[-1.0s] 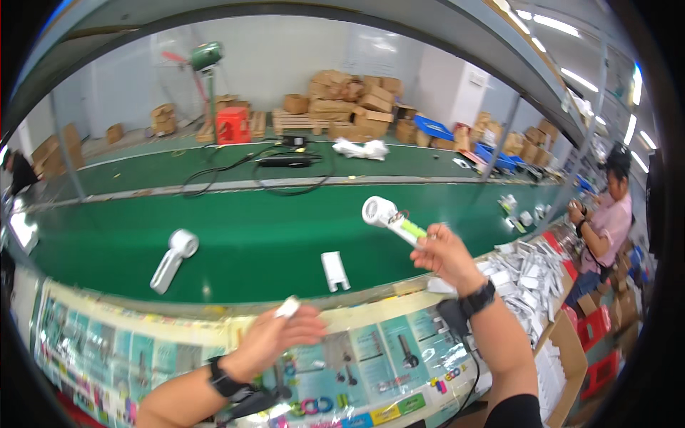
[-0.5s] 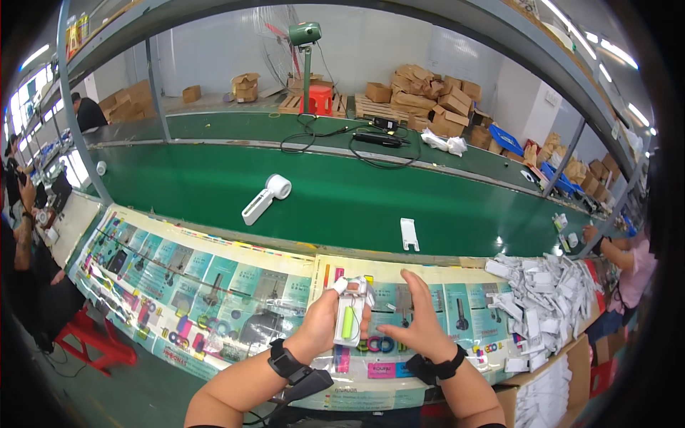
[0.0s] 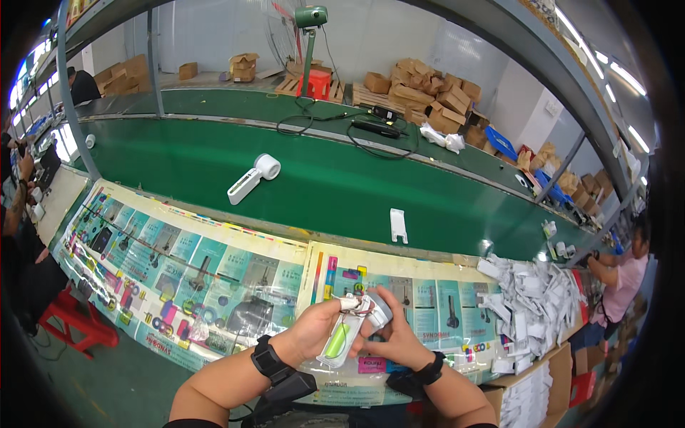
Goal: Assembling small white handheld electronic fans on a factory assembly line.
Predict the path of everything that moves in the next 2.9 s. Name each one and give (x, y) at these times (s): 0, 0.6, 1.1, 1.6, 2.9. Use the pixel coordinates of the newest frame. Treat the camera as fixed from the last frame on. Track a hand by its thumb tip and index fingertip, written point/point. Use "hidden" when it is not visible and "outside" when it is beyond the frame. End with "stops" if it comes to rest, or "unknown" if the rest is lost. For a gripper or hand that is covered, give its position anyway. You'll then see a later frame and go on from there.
white handheld fan with exposed green battery: (353, 323) (364, 329) (381, 335) (383, 342) (359, 310)
left hand: (346, 300)/(370, 309) (354, 307)/(367, 305) (361, 334)/(366, 336) (365, 353)/(366, 341) (355, 326)/(353, 315)
right hand: (360, 345)/(376, 291) (406, 337)/(373, 322) (417, 325)/(410, 311) (418, 343)/(410, 320) (378, 321)/(360, 289)

